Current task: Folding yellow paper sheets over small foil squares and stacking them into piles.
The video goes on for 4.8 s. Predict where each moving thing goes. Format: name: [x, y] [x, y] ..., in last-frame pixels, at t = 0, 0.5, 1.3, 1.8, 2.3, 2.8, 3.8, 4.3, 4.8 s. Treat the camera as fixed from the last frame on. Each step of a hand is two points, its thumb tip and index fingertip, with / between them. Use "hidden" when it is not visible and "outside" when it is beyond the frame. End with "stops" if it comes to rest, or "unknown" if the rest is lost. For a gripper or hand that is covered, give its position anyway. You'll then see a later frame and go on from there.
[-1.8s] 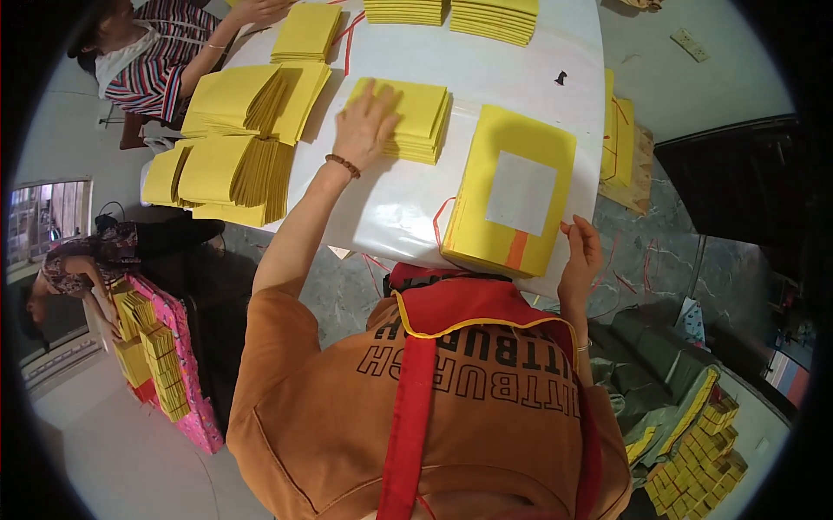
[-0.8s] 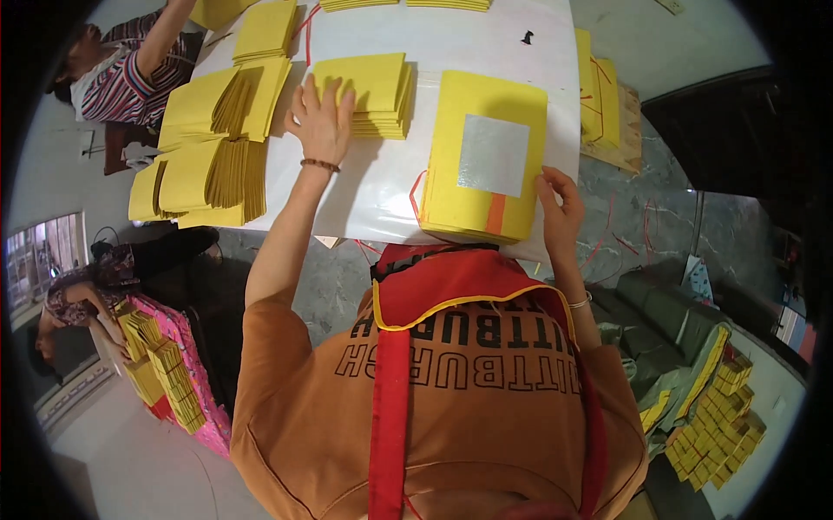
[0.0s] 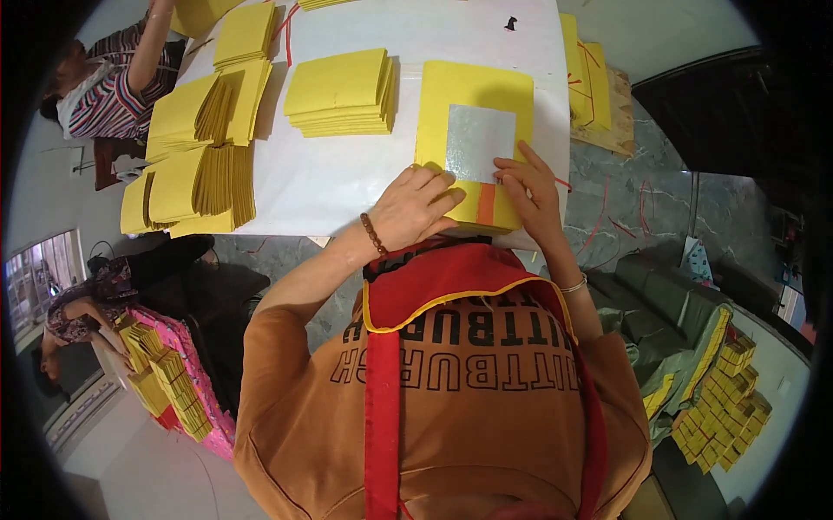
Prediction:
left hand: [453, 221]/[463, 193] [448, 181]/[446, 180] [452, 205]/[467, 172] [441, 169]/[436, 154] [418, 152]/[422, 154] [422, 178]/[425, 181] [430, 206]/[438, 197] [437, 215]/[446, 203] [330, 99]/[309, 69]
right hand: [508, 180]/[499, 172] [525, 180]/[504, 166] [498, 198]/[503, 162] [529, 172]/[542, 143] [526, 159]/[532, 133] [534, 150]/[532, 129] [530, 160]/[546, 134] [516, 163]/[537, 131] [516, 166]/[540, 120]

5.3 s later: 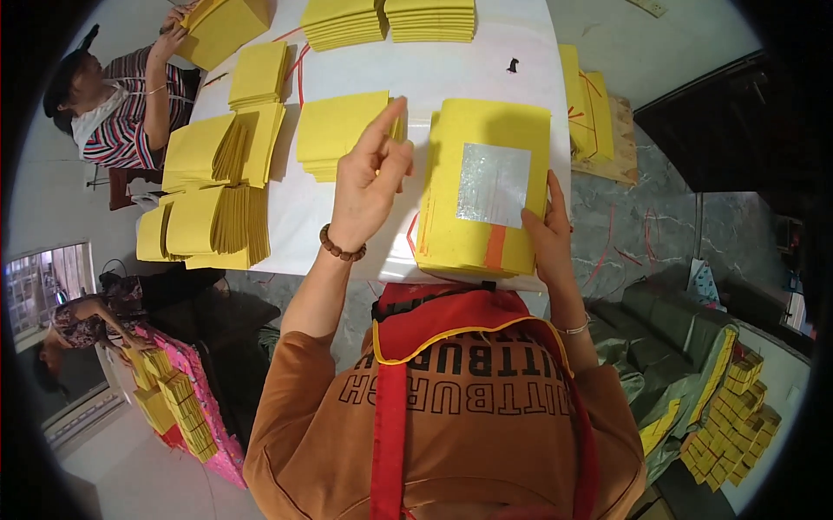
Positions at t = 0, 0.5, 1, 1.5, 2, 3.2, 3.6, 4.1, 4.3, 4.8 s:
bunch of yellow paper sheets with foil squares: [491, 183] [487, 183] [482, 183] [479, 185] [476, 181] [495, 199] [517, 178] [498, 158] [509, 179] [479, 214]
left hand: [414, 157]/[415, 116] [427, 198]/[420, 165] [341, 154]/[261, 121] [415, 198]/[398, 159] [427, 213]/[425, 180] [429, 202]/[425, 158] [427, 181]/[424, 153] [459, 201]/[490, 167] [457, 204]/[483, 176] [447, 245]/[458, 210]
right hand: [525, 213]/[546, 171] [520, 206]/[541, 170] [519, 205]/[533, 171] [522, 202]/[531, 174] [503, 204]/[517, 171] [531, 251]/[536, 219] [559, 218]/[558, 200] [534, 201]/[523, 182] [569, 214]/[548, 192] [519, 250]/[514, 225]

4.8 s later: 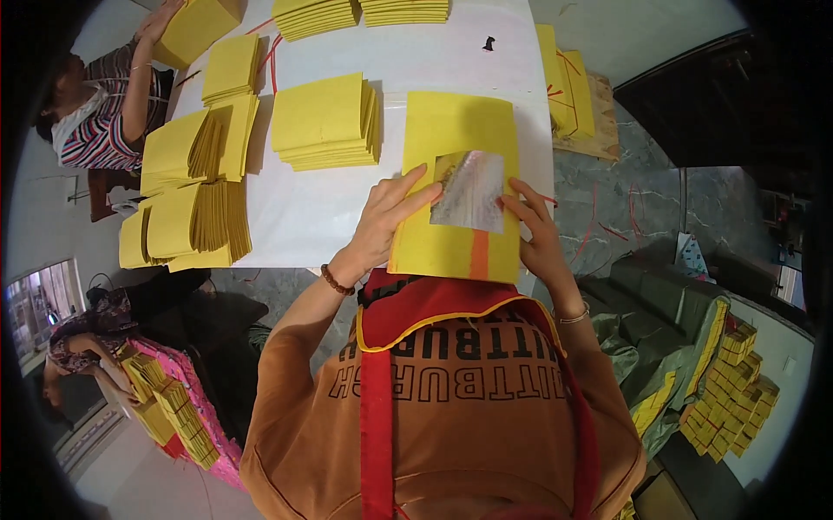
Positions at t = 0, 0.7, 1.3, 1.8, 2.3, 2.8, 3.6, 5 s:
bunch of yellow paper sheets with foil squares: [462, 192] [468, 199] [468, 202] [471, 194] [484, 205] [474, 153] [487, 142] [458, 168]
left hand: [431, 225]/[440, 189] [337, 197]/[341, 167] [367, 177]/[380, 170] [206, 165]/[232, 139] [384, 135]/[363, 89] [408, 150]/[410, 125] [445, 176]/[474, 150] [424, 174]/[413, 174]
right hand: [505, 226]/[498, 201] [497, 243]/[496, 217] [500, 230]/[498, 219] [508, 209]/[503, 203] [533, 212]/[537, 206] [517, 211]/[529, 166] [530, 185]/[512, 165] [500, 187]/[503, 168]

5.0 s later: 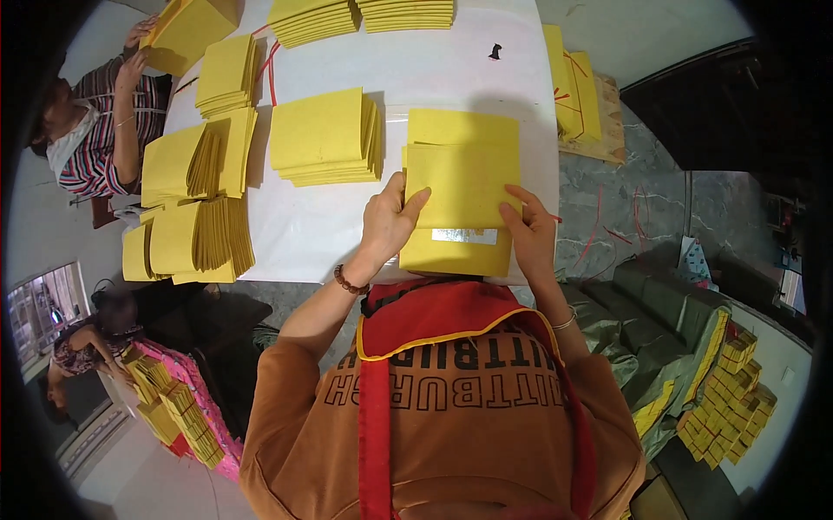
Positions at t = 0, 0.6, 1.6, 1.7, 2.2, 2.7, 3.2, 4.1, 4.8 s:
bunch of yellow paper sheets with foil squares: [461, 187] [465, 186] [468, 185] [466, 184] [467, 183] [479, 216] [465, 242] stops
left hand: [426, 194]/[415, 192] [460, 199]/[458, 161] [460, 223]/[476, 189] [459, 217]/[473, 184] [449, 166]/[446, 123] [451, 213]/[454, 200] [439, 248]/[443, 247] [460, 293]/[470, 274] [465, 301]/[472, 270]
right hand: [504, 208]/[507, 187] [504, 203]/[507, 189] [494, 210]/[499, 174] [514, 203]/[521, 172] [513, 219]/[531, 192] [508, 236]/[522, 206] [497, 246]/[517, 206] [516, 272]/[528, 226] [517, 252]/[518, 220]

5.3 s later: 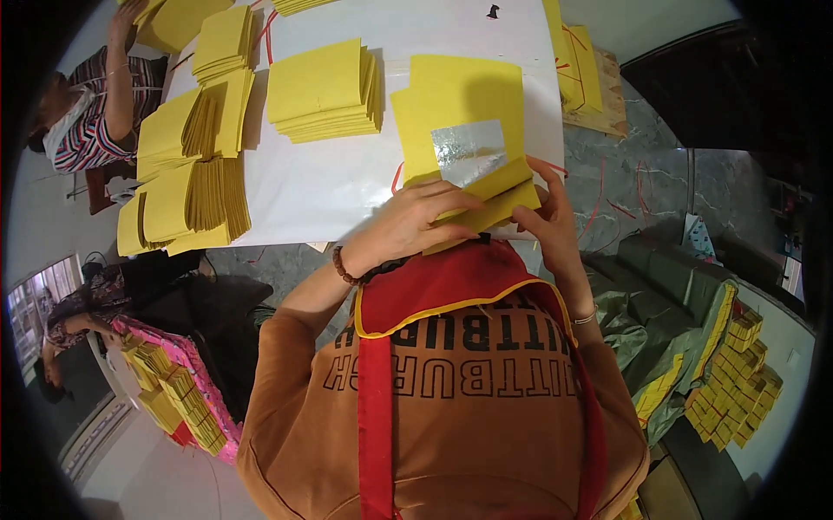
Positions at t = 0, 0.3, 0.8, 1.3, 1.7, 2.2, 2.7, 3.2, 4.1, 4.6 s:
bunch of yellow paper sheets with foil squares: [471, 179] [471, 179] [470, 177] [471, 175] [471, 173] [472, 144] [471, 156] [468, 147] [464, 137] [478, 142]
single yellow paper sheet: hidden hidden hidden hidden hidden hidden hidden [487, 186] [486, 170] [377, 58]
left hand: [469, 236]/[475, 206] [467, 235]/[476, 205] [468, 235]/[478, 202] [472, 244]/[481, 204] [462, 229]/[477, 204] [453, 204]/[482, 174] [484, 230]/[491, 183] [468, 200]/[488, 180] [473, 193]/[476, 181] [367, 62]/[365, 49]
right hand: [512, 210]/[527, 160] [513, 206]/[527, 159] [513, 209]/[530, 158] [517, 201]/[533, 156] [530, 206]/[542, 165] [536, 192]/[546, 162] [536, 180]/[540, 161] [509, 208]/[525, 162] [512, 197]/[531, 153] [527, 203]/[529, 181]

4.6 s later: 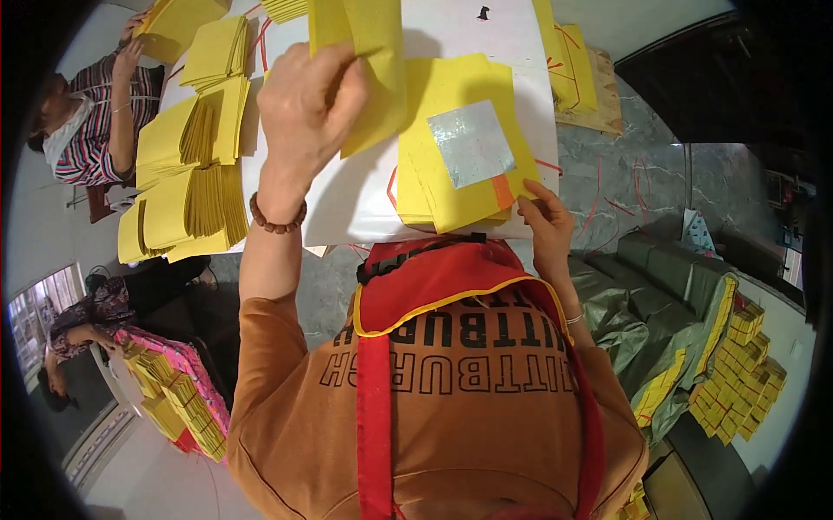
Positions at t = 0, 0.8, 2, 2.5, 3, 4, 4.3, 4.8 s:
bunch of yellow paper sheets with foil squares: [470, 144] [473, 136] [463, 129] [464, 93] [471, 117] [492, 130] [469, 175] [468, 139]
left hand: [355, 70]/[352, 57] [463, 215]/[475, 197] [464, 212]/[484, 196] [399, 97]/[384, 38] [413, 132]/[412, 113] [447, 164]/[470, 144] [438, 201]/[448, 181] [431, 145]/[416, 128]
right hand: [521, 204]/[522, 181] [546, 144]/[498, 144] [518, 163]/[501, 141] [579, 146]/[558, 107] [522, 168]/[526, 134] [515, 208]/[531, 171] [513, 198]/[511, 182] [508, 162]/[514, 141]

